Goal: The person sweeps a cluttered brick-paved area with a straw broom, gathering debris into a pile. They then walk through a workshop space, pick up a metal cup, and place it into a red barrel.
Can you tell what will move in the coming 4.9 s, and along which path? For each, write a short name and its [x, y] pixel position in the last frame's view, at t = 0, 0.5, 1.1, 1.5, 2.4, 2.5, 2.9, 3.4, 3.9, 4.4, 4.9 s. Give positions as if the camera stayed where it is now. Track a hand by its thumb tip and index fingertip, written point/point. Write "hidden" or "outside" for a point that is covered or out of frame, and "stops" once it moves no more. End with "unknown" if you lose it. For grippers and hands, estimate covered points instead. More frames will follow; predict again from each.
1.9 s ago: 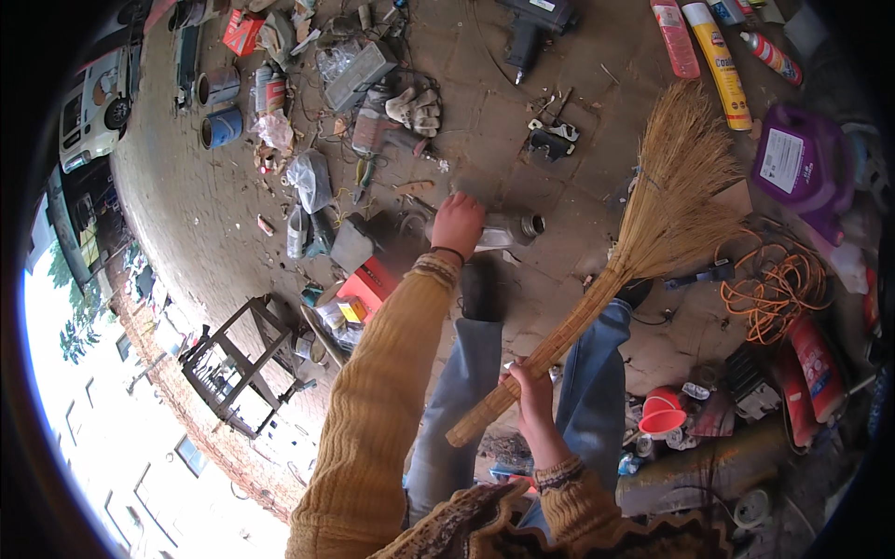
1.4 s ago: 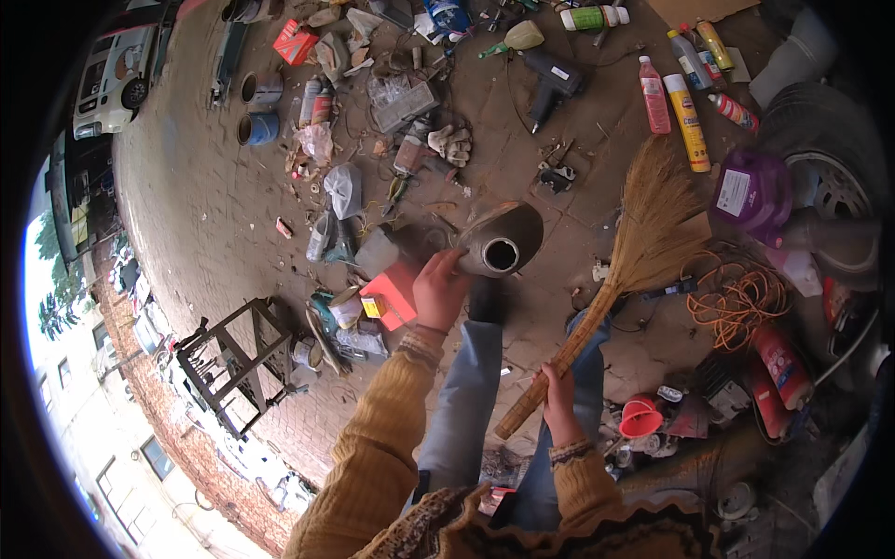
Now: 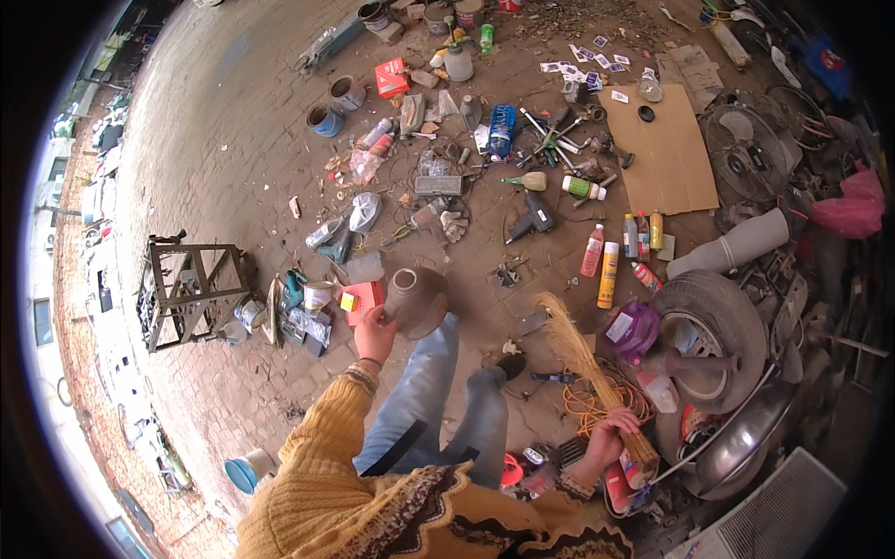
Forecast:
straw broom: [593, 372] [585, 333] stops
grey plastic oil jug: [415, 300] [385, 252] [388, 253] [390, 272] [330, 295] [338, 305] [303, 312] [255, 308] [291, 262] [270, 294] [272, 228]
left hand: [399, 320]/[387, 312] [378, 274]/[369, 262] [396, 273]/[388, 256] [376, 333]/[365, 318] [337, 456]/[339, 455] [342, 460]/[344, 458] [344, 466]/[347, 465] [318, 467]/[318, 465] [290, 455]/[288, 452] [228, 415]/[227, 411] [196, 357]/[196, 353]
right hand: [632, 419]/[635, 410] [577, 324]/[573, 322] [409, 255]/[410, 266] [390, 263]/[407, 274] [323, 299]/[342, 285] [322, 299]/[339, 281] [280, 302]/[295, 283] [244, 304]/[256, 283] [278, 256]/[306, 243] [258, 287]/[282, 286] [262, 218]/[285, 218]

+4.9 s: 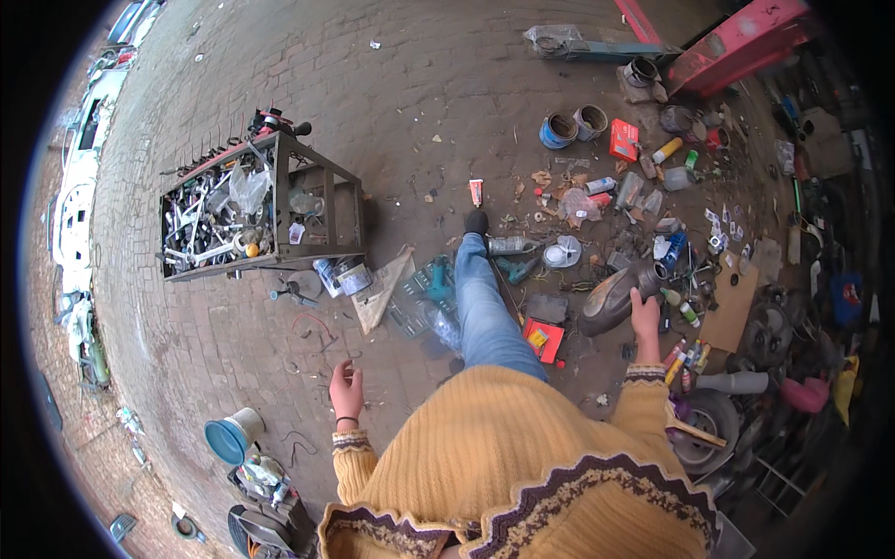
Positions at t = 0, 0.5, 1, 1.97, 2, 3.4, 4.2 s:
grey plastic oil jug: [618, 296] [632, 168] [591, 41] outside outside outside outside
left hand: [358, 371]/[350, 361] [374, 153]/[369, 144] [381, 14]/[377, 14] outside outside outside outside
right hand: [631, 291]/[640, 300] [642, 165]/[647, 186] [598, 37]/[611, 51] outside outside outside outside

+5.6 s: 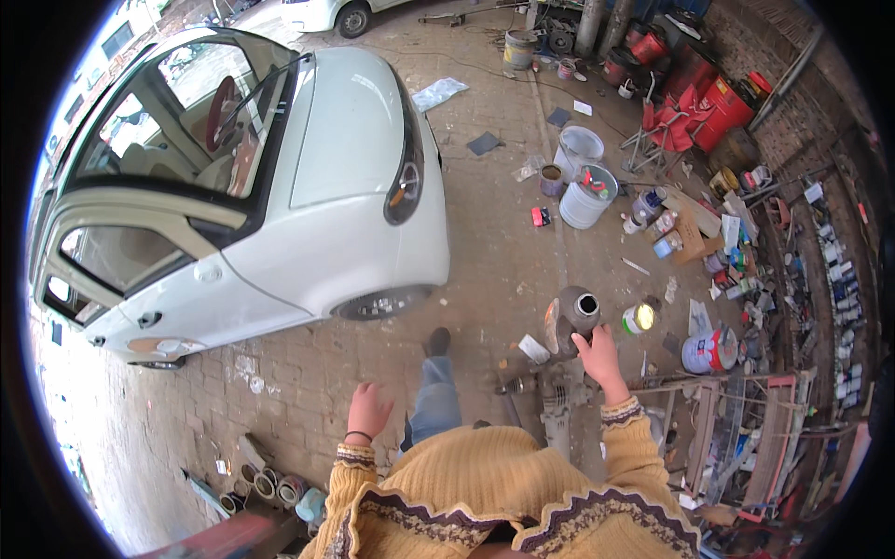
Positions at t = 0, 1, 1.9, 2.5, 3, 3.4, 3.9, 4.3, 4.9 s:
grey plastic oil jug: [571, 320] [583, 74] [625, 87] [645, 62] [655, 55] [659, 60] [692, 26] outside hidden
left hand: [393, 401]/[384, 385] [479, 92]/[474, 88] [567, 40]/[565, 39] [591, 31]/[588, 30] [602, 28]/[598, 26] [615, 42]/[609, 40] [625, 37]/[620, 35] [630, 40]/[625, 39] [638, 41]/[630, 38]
right hand: [576, 338]/[587, 335] [585, 77]/[591, 82] [627, 85]/[632, 93] [648, 61]/[651, 67] [659, 52]/[661, 59] [661, 58]/[661, 62] [697, 22]/[697, 25] [690, 7]/[688, 8] [631, 26]/[634, 29]

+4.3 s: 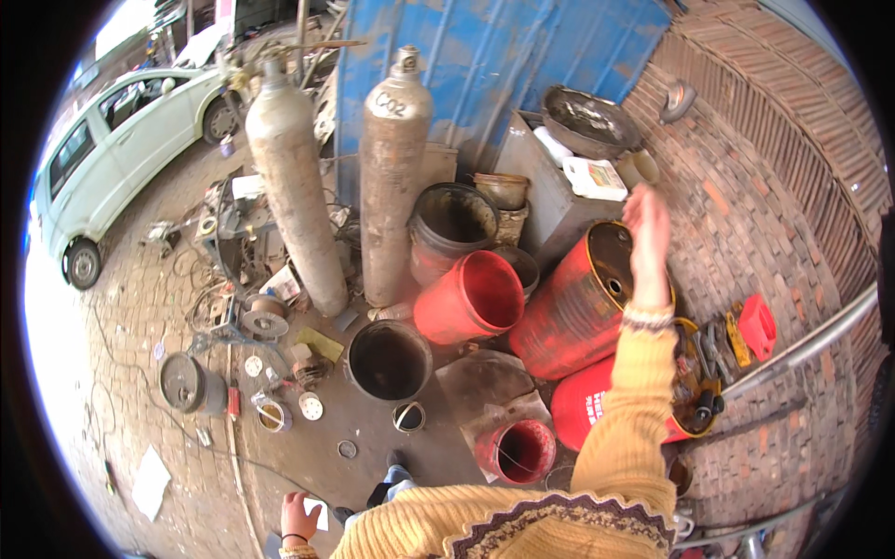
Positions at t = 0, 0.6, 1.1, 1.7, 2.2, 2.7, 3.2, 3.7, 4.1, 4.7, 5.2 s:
dark grey sandpaper sheet: [277, 545] [277, 545] [277, 545] [277, 545] [277, 545] [278, 546] outside outside hidden hidden hidden
left hand: [319, 510]/[306, 496] outside outside outside [279, 539]/[285, 531] [300, 529]/[299, 521] outside outside unknown
right hand: [649, 194]/[636, 196] [310, 458]/[319, 482] outside outside [211, 543]/[215, 541] outside outside outside unknown

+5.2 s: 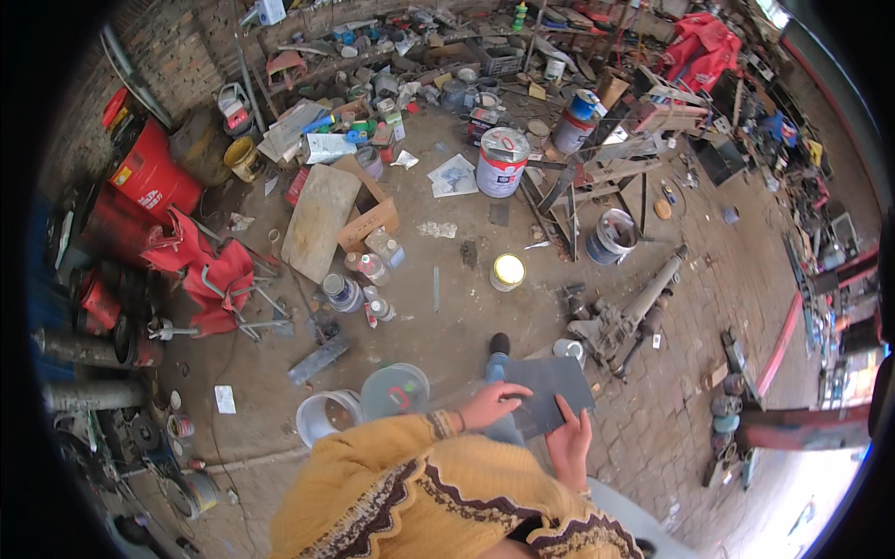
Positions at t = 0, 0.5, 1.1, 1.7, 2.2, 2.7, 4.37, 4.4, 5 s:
dark grey sandpaper sheet: [547, 393] [419, 151] [368, 5] outside hidden hidden hidden hidden hidden
left hand: [516, 403]/[529, 389] [428, 208]/[416, 192] [375, 37]/[366, 29] outside outside outside [699, 357]/[702, 360] [705, 368]/[707, 371] [732, 345]/[729, 336]
right hand: [585, 409]/[556, 398] [513, 184]/[497, 193] [471, 78]/[464, 85] [466, 32]/[462, 35] [485, 48]/[481, 52] [475, 70]/[471, 73] [610, 492]/[610, 486] [615, 497]/[614, 491] [767, 402]/[765, 400]

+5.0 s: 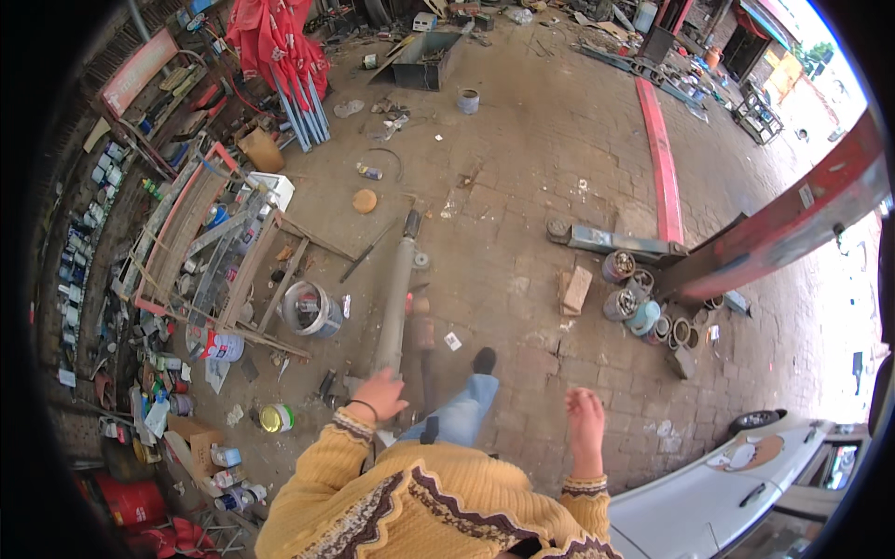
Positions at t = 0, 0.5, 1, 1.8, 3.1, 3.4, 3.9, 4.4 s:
left hand: [403, 406]/[398, 390] [519, 246]/[517, 240] [514, 95]/[506, 95] [551, 28]/[549, 27] outside outside outside outside
right hand: [584, 395]/[578, 393] [625, 271]/[619, 273] [621, 104]/[618, 107] [609, 60]/[607, 61] [603, 15]/[604, 14] outside outside [606, 0]/[604, 2]

